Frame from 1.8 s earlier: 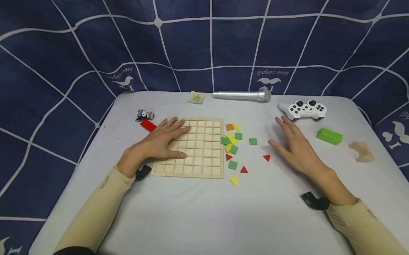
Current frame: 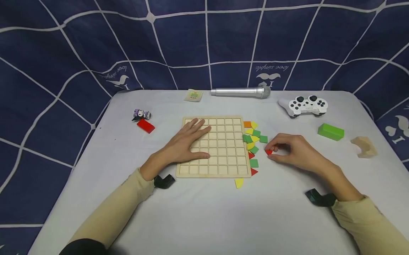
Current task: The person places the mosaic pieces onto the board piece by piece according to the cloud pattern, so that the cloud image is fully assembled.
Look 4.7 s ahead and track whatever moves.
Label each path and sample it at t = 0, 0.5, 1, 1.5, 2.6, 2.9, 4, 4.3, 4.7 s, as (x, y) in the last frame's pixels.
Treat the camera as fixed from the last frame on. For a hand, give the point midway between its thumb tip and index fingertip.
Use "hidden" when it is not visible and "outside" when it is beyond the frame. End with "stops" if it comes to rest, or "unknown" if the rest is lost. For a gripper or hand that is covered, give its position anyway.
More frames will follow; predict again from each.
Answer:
red triangle tile: (269, 152) (266, 145) (229, 139) (217, 152) stops
green square tile: (247, 139) (247, 139) (247, 139) (247, 139) (247, 138) (247, 137) (220, 139) (214, 145) (214, 143)
right hand: (269, 155) (266, 148) (227, 142) (212, 155) (234, 134) (245, 137) (217, 137) (209, 142) (209, 145)

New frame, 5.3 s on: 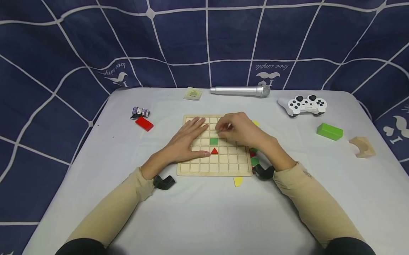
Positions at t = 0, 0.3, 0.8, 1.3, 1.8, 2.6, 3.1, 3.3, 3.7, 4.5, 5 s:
green square tile: hidden (248, 138) (247, 137) (243, 136) (240, 133) (209, 134) stops
orange square tile: (248, 123) (248, 123) (248, 123) (248, 123) (248, 123) (248, 123) (248, 123) (248, 123) (247, 123) (247, 121) (237, 119)
right hand: (216, 134) (240, 127) (247, 136) (244, 136) (240, 135) (210, 134) (216, 129) (235, 119) (245, 121) (247, 120) (236, 115)

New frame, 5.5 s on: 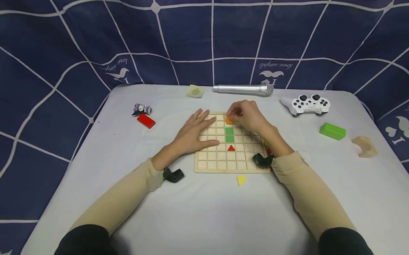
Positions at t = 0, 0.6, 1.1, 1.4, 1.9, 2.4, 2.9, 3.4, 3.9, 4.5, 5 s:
yellow wedge tile: (263, 122) (263, 122) hidden hidden hidden hidden hidden hidden (266, 122) (266, 118) (231, 117)
right hand: (227, 117) (229, 124) (230, 124) (230, 125) (232, 125) (234, 124) (233, 127) (243, 122) (266, 123) (266, 119) (230, 114)

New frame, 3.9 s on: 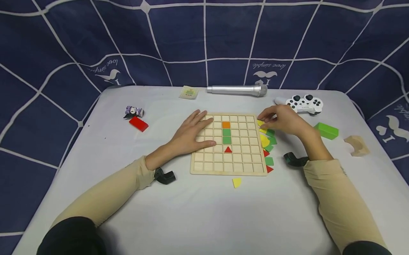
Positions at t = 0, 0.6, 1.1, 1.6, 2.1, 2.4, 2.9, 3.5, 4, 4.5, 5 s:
yellow wedge tile: (261, 123) (261, 119) (225, 119) (217, 126) stops
yellow wedge tile: (263, 131) (263, 131) hidden hidden hidden hidden (263, 131) (260, 123) (235, 125) stops
right hand: (260, 123) (261, 120) (225, 115) (216, 124) (221, 122) (245, 121) (262, 130) (259, 121) (234, 120) (235, 123) (263, 125)

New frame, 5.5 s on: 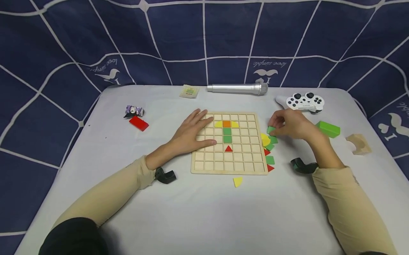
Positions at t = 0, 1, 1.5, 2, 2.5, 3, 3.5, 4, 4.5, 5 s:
green square tile: (271, 130) (236, 131) stops
yellow wedge tile: (264, 137) hidden hidden hidden hidden (265, 137) (263, 136) (262, 131) (244, 131) (244, 132)
right hand: (271, 131) (235, 128) (234, 131) (235, 131) (239, 131) (262, 133) (262, 137) (262, 131) (242, 128) (248, 129)

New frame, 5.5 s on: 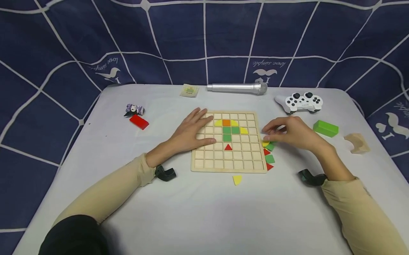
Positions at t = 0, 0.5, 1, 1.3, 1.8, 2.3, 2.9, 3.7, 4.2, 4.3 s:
yellow wedge tile: (265, 143) (265, 140) (266, 137) (257, 128) (225, 123) (210, 131) stops
left hand: (211, 128) (198, 117) stops
right hand: (264, 137) (264, 142) (266, 138) (254, 129) (223, 121) (208, 128) (213, 128) (273, 135) stops

